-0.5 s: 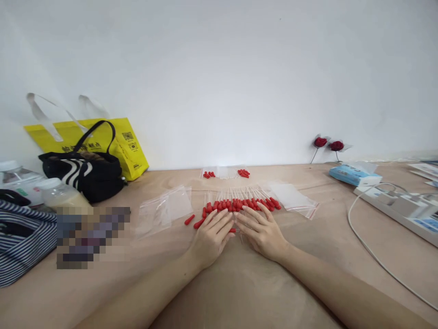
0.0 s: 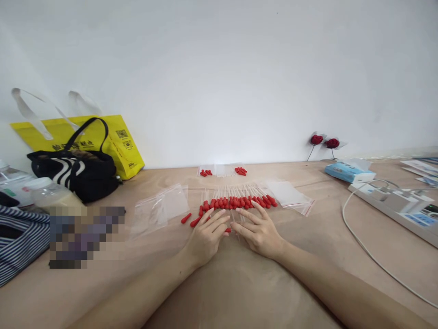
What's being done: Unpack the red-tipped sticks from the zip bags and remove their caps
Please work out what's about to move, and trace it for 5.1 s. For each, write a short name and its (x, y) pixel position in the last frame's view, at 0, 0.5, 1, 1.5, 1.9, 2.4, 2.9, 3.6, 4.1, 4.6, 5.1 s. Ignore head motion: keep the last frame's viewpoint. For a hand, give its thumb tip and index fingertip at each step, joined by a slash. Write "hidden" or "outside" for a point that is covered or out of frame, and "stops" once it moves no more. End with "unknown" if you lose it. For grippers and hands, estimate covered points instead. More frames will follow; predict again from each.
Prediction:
red rubber cap: (228, 230) (228, 232) (218, 229) (193, 203) (184, 209) (190, 214) (193, 224) hidden hidden hidden hidden
clear glass tube: (235, 230) (235, 232) (245, 225) (238, 222) (237, 224) (234, 226) (232, 226) (232, 226) hidden hidden hidden
red rubber cap: hidden hidden hidden hidden hidden hidden hidden (200, 196) (225, 228) (229, 227) (231, 232)
clear glass tube: hidden hidden hidden hidden hidden hidden hidden (205, 184) (236, 227) (237, 227) (237, 232)
left hand: (225, 230)/(232, 227) (221, 231)/(232, 230) (216, 228)/(223, 231) (191, 207)/(193, 202) (194, 211)/(190, 213) (198, 216)/(194, 217) (200, 210)/(195, 213) (200, 202)/(199, 206) (221, 231)/(220, 232) (230, 230)/(235, 223) (228, 233)/(231, 235)
right hand: (240, 230)/(231, 229) (241, 232)/(233, 232) (246, 225)/(238, 222) (247, 221)/(237, 212) (245, 221)/(237, 223) (238, 224)/(234, 229) (235, 228)/(235, 226) (257, 221)/(252, 218) (240, 230)/(234, 222) (243, 229)/(232, 224) (242, 232)/(237, 233)

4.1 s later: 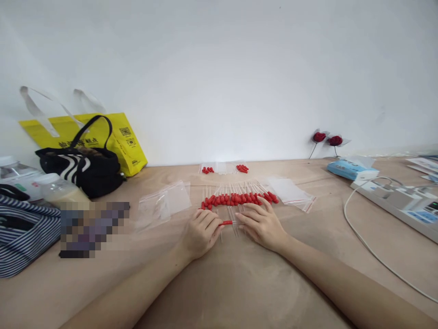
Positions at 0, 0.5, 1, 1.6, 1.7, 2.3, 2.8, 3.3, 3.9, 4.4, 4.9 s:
red rubber cap: (227, 223) (231, 222) (232, 227) (231, 229) (231, 229) (201, 201) (192, 209) hidden hidden hidden hidden
clear glass tube: (237, 222) (238, 222) (238, 227) (238, 229) (238, 229) (251, 213) (249, 218) (249, 220) hidden hidden hidden
red rubber cap: hidden hidden hidden hidden hidden hidden hidden hidden (207, 199) (226, 225) (231, 227)
clear glass tube: hidden hidden hidden hidden hidden hidden hidden hidden (208, 189) (236, 222) (239, 227)
left hand: (222, 226)/(222, 226) (231, 225)/(236, 218) (229, 227)/(232, 229) (227, 229)/(231, 233) (227, 230)/(231, 234) (199, 205)/(203, 200) (198, 207)/(193, 211) (198, 205)/(195, 208) (211, 196)/(208, 201) (223, 226)/(221, 227) (229, 228)/(231, 225)
right hand: (242, 225)/(235, 217) (244, 224)/(234, 219) (243, 227)/(238, 228) (243, 229)/(240, 230) (243, 229)/(240, 230) (254, 218)/(246, 208) (256, 220)/(246, 210) (253, 216)/(246, 212) (254, 213)/(249, 210) (245, 226)/(237, 214) (245, 226)/(236, 222)

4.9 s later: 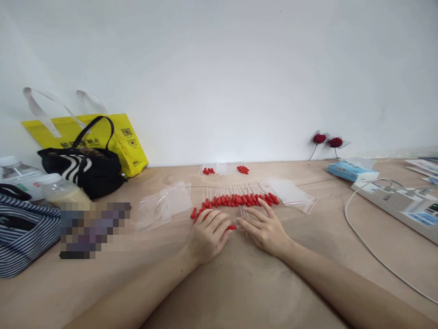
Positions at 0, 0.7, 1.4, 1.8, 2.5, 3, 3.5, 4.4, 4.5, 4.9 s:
red rubber cap: (232, 228) (234, 233) (191, 196) (193, 204) hidden hidden hidden hidden hidden hidden
clear glass tube: (240, 228) (239, 233) (254, 214) (250, 219) (249, 221) hidden hidden hidden hidden hidden
red rubber cap: hidden hidden hidden hidden hidden (204, 203) (224, 235) (230, 226) (230, 226) (233, 230)
clear glass tube: hidden hidden hidden hidden hidden (207, 192) (234, 218) (238, 226) (238, 226) (239, 230)
left hand: (230, 229)/(232, 226) (232, 231)/(234, 233) (192, 201)/(194, 198) (196, 207)/(192, 204) (203, 197)/(198, 202) (206, 187)/(203, 188) (234, 217)/(228, 224) (227, 227)/(233, 223) (229, 227)/(233, 222) (231, 230)/(233, 229)
right hand: (246, 227)/(237, 223) (243, 232)/(239, 231) (261, 217)/(248, 208) (257, 219)/(248, 217) (252, 218)/(246, 217) (253, 217)/(249, 216) (249, 222)/(241, 209) (245, 226)/(234, 220) (245, 226)/(234, 221) (242, 230)/(236, 229)

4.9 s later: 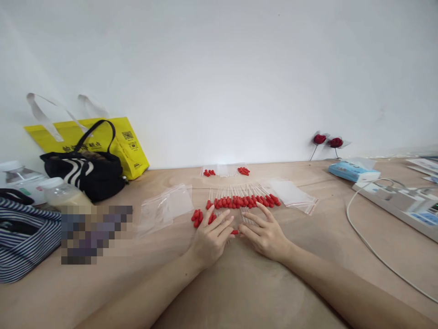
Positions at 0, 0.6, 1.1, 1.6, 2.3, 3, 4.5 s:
red rubber cap: (235, 232) (234, 234) (202, 200) hidden hidden hidden hidden
clear glass tube: (241, 232) (240, 234) (255, 215) (254, 221) (251, 223) hidden hidden
red rubber cap: hidden hidden hidden hidden (205, 201) (232, 231) (232, 235)
clear glass tube: hidden hidden hidden hidden (207, 189) (240, 228) (240, 236)
left hand: (233, 232)/(235, 231) (227, 233)/(234, 235) (201, 204)/(205, 202) (208, 203)/(202, 206) (206, 196)/(205, 202) (231, 233)/(232, 232) (224, 233)/(231, 236)
right hand: (244, 232)/(238, 231) (245, 234)/(241, 234) (261, 217)/(252, 208) (262, 218)/(255, 218) (256, 220)/(248, 218) (243, 233)/(236, 224) (250, 234)/(246, 233)

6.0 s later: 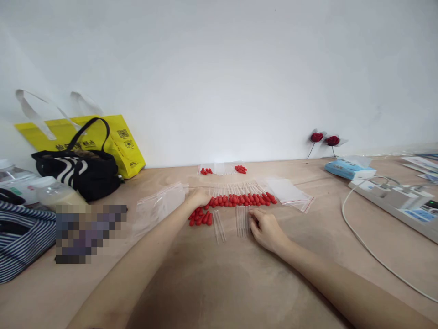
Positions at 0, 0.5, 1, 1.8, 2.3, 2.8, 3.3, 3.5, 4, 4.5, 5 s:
red rubber cap: hidden (219, 212) (229, 229) (227, 236) (185, 206) (181, 214) hidden hidden hidden hidden hidden
clear glass tube: hidden (232, 204) (235, 229) (233, 235) (254, 216) (252, 220) (249, 222) (247, 222) (240, 223) hidden hidden
red rubber cap: hidden (207, 201) (207, 201) (207, 201) (207, 201) (207, 201) (207, 201) (206, 201) (204, 192) (219, 221) (228, 227)
clear glass tube: hidden hidden (211, 192) (211, 192) (211, 192) (211, 192) (211, 192) (211, 192) (207, 181) (234, 209) (236, 227)
left hand: (210, 197)/(207, 205) (219, 213)/(219, 216) (230, 230)/(233, 225) (225, 234)/(225, 235) (188, 210)/(191, 205) (188, 212)/(186, 213) (207, 199)/(200, 206) (210, 199)/(203, 206) (204, 195)/(202, 202) (219, 223)/(219, 222) (226, 229)/(228, 224)
right hand: (253, 219)/(247, 220) (252, 217)/(248, 204) (242, 230)/(232, 226) (241, 235)/(237, 234) (259, 214)/(251, 207) (260, 220)/(252, 217) (253, 219)/(247, 217) (251, 220)/(246, 219) (243, 220)/(240, 221) (245, 222)/(242, 209) (244, 227)/(232, 225)

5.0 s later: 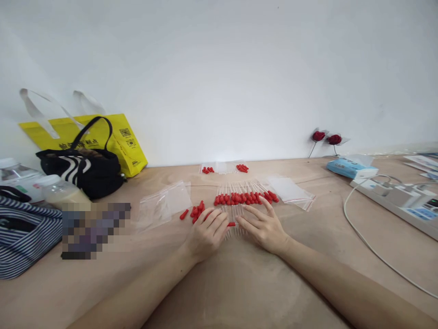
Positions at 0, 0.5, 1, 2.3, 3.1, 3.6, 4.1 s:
red rubber cap: (231, 224) (232, 229) (231, 233) (200, 200) hidden hidden hidden
clear glass tube: (239, 224) (238, 229) (237, 233) (245, 220) hidden hidden hidden
red rubber cap: hidden hidden hidden hidden (216, 209) (230, 227) (233, 228)
clear glass tube: hidden hidden hidden hidden (228, 199) (241, 226) (239, 228)
left hand: (228, 227)/(231, 222) (232, 229)/(233, 227) (228, 233)/(231, 233) (207, 200)/(204, 204) (213, 212)/(212, 213) (226, 228)/(227, 227) (233, 227)/(236, 225)
right hand: (246, 224)/(235, 223) (242, 228)/(237, 228) (244, 231)/(240, 231) (250, 218)/(242, 215) (250, 216)/(245, 201) (242, 224)/(233, 217) (240, 229)/(233, 223)

